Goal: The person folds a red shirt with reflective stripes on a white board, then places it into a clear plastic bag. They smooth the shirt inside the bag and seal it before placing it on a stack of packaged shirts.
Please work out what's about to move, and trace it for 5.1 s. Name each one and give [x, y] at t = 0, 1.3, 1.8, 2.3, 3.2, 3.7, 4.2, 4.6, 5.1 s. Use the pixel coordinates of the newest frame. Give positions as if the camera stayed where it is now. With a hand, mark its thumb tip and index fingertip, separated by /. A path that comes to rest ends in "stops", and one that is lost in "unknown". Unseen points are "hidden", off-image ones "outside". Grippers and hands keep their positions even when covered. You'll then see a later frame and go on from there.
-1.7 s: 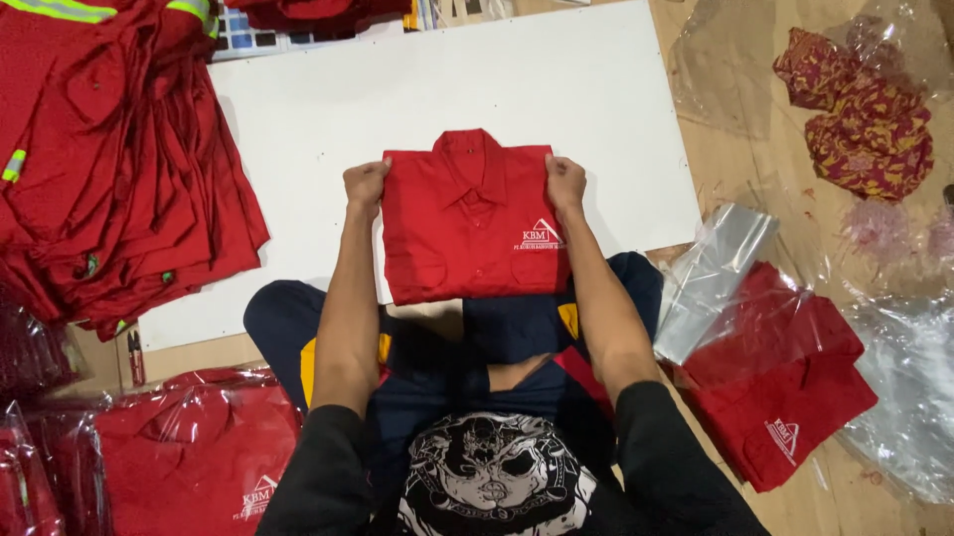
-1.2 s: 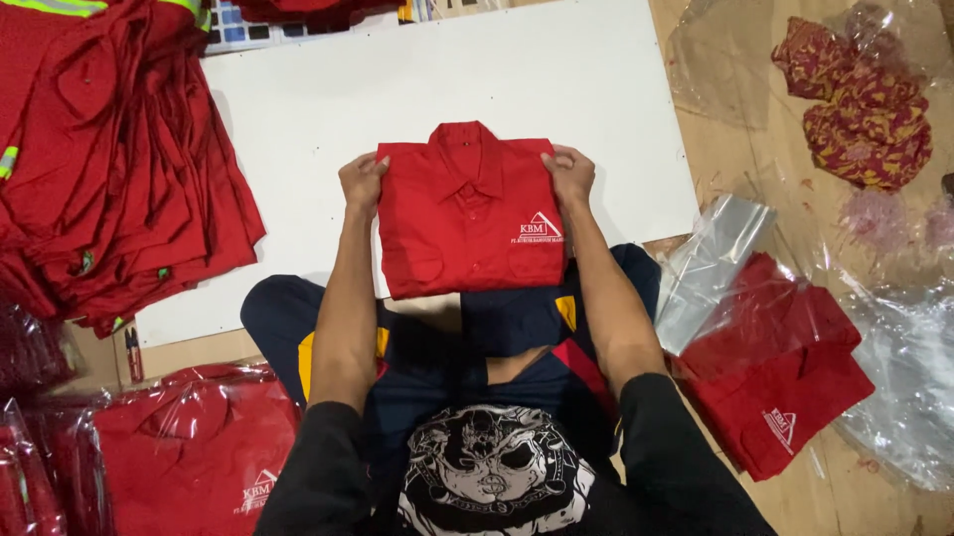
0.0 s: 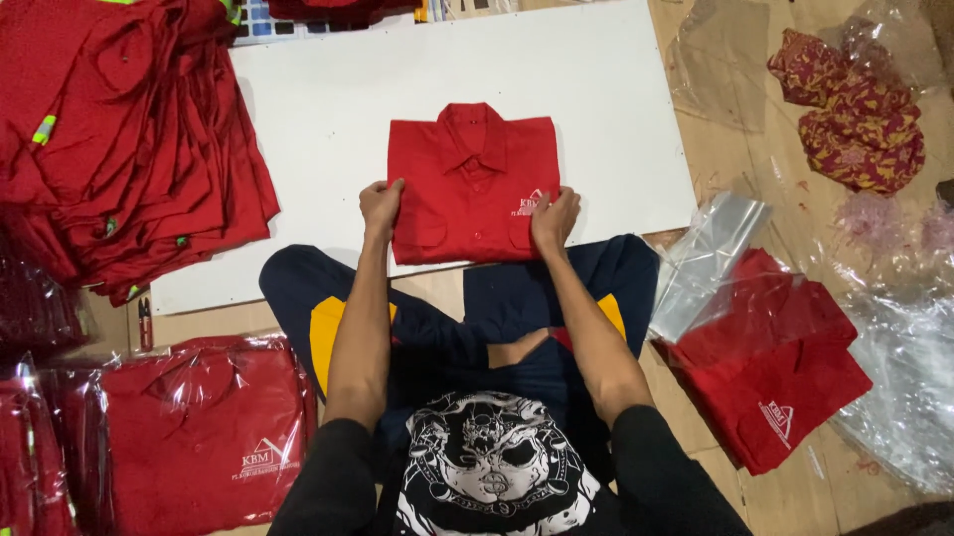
left hand: [403, 181]/[397, 184] [426, 179]/[414, 184] [421, 175]/[409, 184] [393, 171]/[389, 177] [411, 218]/[398, 225] [412, 223]/[392, 213] [408, 248]/[399, 222] [427, 248]/[407, 225] [408, 206]/[394, 210]
right hand: [548, 194]/[557, 190] [522, 167]/[537, 168] [510, 174]/[535, 172] [544, 169]/[551, 175] [549, 212]/[563, 222] [546, 213]/[563, 211] [549, 225]/[558, 217] [553, 222]/[563, 218] [551, 204]/[560, 203]

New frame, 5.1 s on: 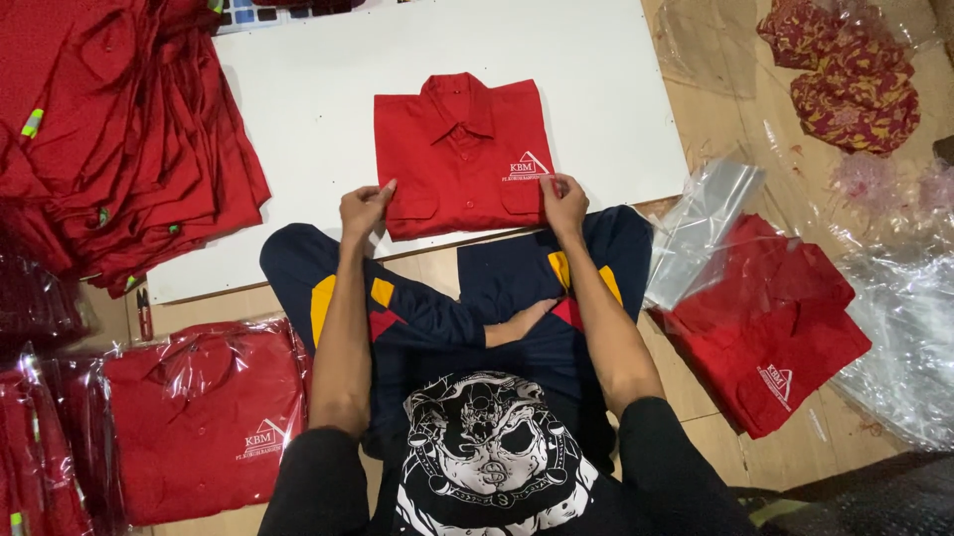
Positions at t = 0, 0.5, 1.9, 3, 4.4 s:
left hand: [397, 184]/[385, 190] [390, 153]/[392, 161] [391, 110]/[391, 118] [397, 122]/[385, 125] [429, 152]/[400, 127]
right hand: [541, 177]/[550, 176] [543, 145]/[546, 147] [531, 98]/[545, 95] [533, 120]/[543, 117] [511, 146]/[519, 119]

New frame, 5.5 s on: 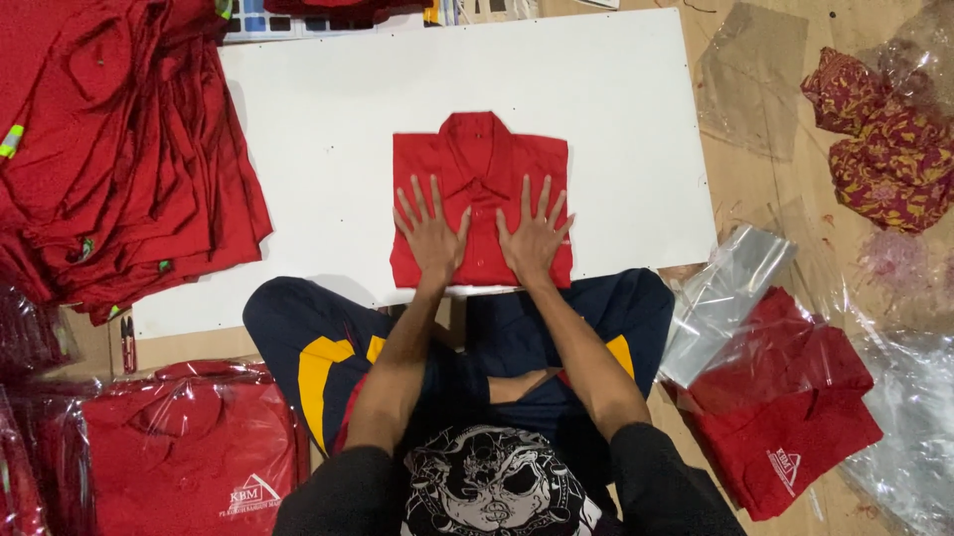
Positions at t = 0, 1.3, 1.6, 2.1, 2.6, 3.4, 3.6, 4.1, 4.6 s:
clear plastic bag: [741, 322] [741, 322] [741, 322] [668, 257] [505, 218] [471, 181] [473, 172] [461, 160] [469, 179]
left hand: [470, 210]/[433, 177] [445, 263]/[417, 237] [446, 263]/[417, 237] [444, 266]/[413, 240] [438, 246]/[427, 217] [415, 164]/[416, 146] [438, 185]/[441, 176] [456, 228]/[458, 233] [444, 269]/[454, 238]
right hand: [500, 210]/[525, 178] [558, 246]/[573, 234] [623, 242]/[629, 239] [634, 243]/[631, 233] [445, 331]/[438, 322] [494, 217]/[493, 191] [488, 192]/[500, 140] [485, 260]/[509, 203] [488, 245]/[484, 226]

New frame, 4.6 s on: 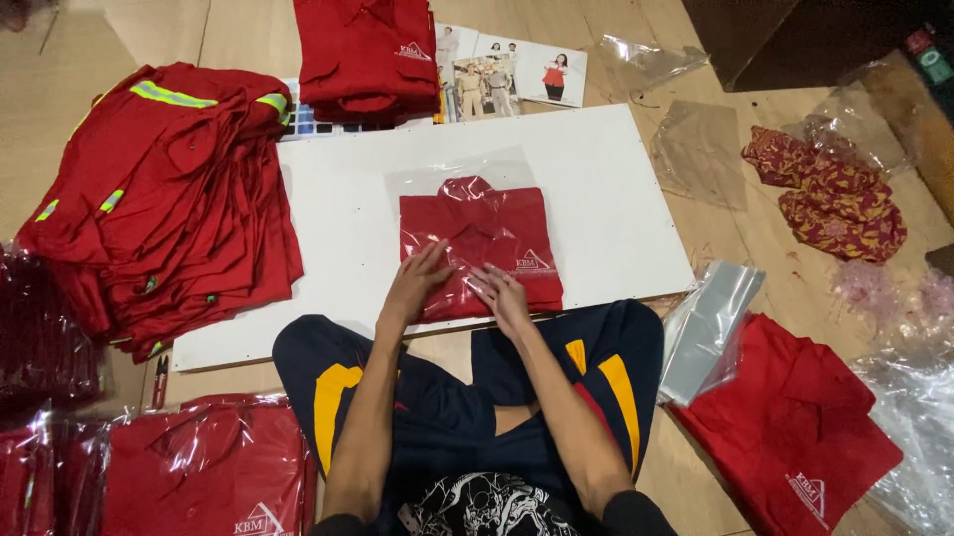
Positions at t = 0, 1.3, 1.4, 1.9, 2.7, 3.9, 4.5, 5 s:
clear plastic bag: [470, 223] [469, 227] [469, 228] [465, 233] [463, 233] [476, 248] [484, 247] [470, 247]
left hand: [449, 297]/[458, 270] [471, 275]/[459, 251] [468, 270]/[454, 254] [455, 284]/[459, 270] [464, 261]/[465, 237] [526, 278]/[528, 263] [538, 302]/[542, 283] [524, 306]/[533, 284]
right hand: [488, 275]/[484, 262] [484, 265]/[488, 265] [481, 263]/[485, 267] [465, 279]/[479, 270] [476, 283]/[476, 277] [452, 254]/[462, 221] [467, 220]/[482, 191] [445, 218]/[473, 183]

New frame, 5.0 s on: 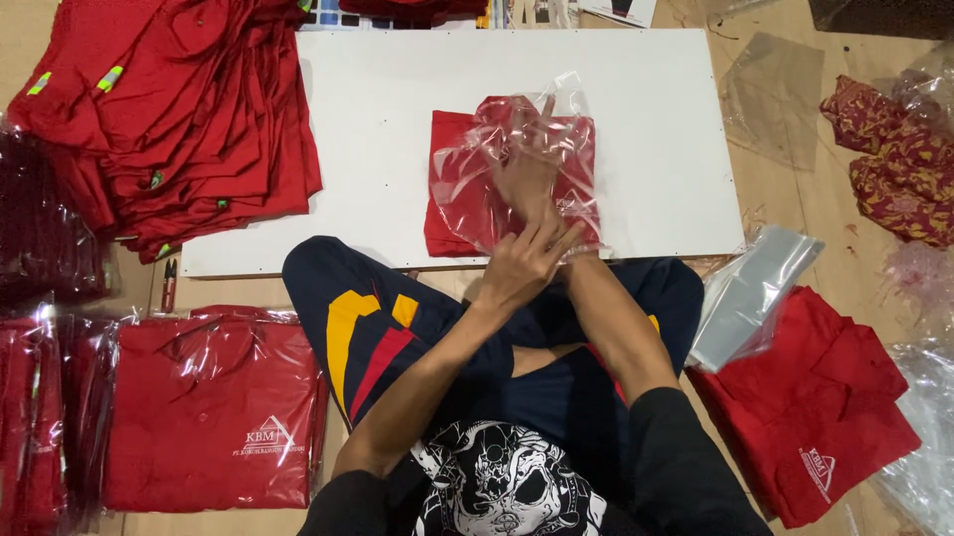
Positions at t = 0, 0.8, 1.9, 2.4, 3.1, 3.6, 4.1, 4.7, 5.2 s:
red collared shirt with logo: [511, 182] [511, 182] [511, 182] [511, 182] [511, 182] [511, 182] [511, 180] [535, 194] [536, 198]
clear plastic bag: [514, 176] [518, 194] [515, 169] [503, 164] [480, 134] [428, 115] [408, 102] [412, 127] [412, 127]
left hand: [566, 250]/[582, 226] [589, 267]/[610, 250] [507, 232]/[525, 213] [480, 206]/[488, 181] [418, 169]/[431, 149] [326, 114]/[326, 84] [395, 171]/[394, 157] [393, 189]/[375, 162] [467, 217]/[437, 218]
right hand: [483, 141]/[519, 103] [470, 148]/[515, 130] [481, 173]/[491, 136] [467, 209]/[470, 175] [493, 222]/[478, 204] [565, 207]/[609, 196] [562, 200]/[581, 204] [590, 207]/[603, 205] [582, 211]/[599, 207]

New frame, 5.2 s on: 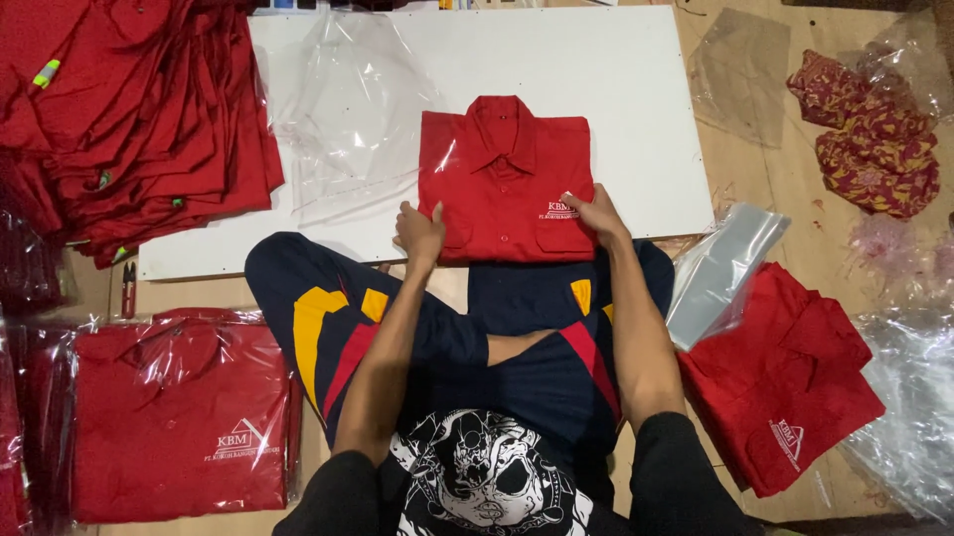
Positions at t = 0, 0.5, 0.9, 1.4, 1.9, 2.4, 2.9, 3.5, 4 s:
red collared shirt with logo: [505, 183] [512, 186] [519, 177] [525, 172] [521, 175] [467, 205] [502, 177] [481, 165] [469, 165]
clear plastic bag: [358, 119] [358, 119] [358, 119] [358, 119] [365, 97] [388, 115] [410, 130] [439, 152] [427, 127]
left hand: [440, 205]/[410, 206] [471, 212]/[444, 183] [522, 218]/[493, 170] [557, 246]/[525, 196] [378, 151]/[385, 138] [413, 124]/[414, 120] [416, 151]/[427, 122] [523, 203]/[535, 180] [523, 211]/[531, 201]
right hand: [554, 195]/[571, 191] [561, 203]/[549, 163] [531, 167]/[530, 176] [513, 186]/[541, 191] [539, 194]/[545, 197] [537, 223]/[537, 225] [544, 206]/[540, 206] [516, 201]/[515, 199] [506, 201]/[505, 198]

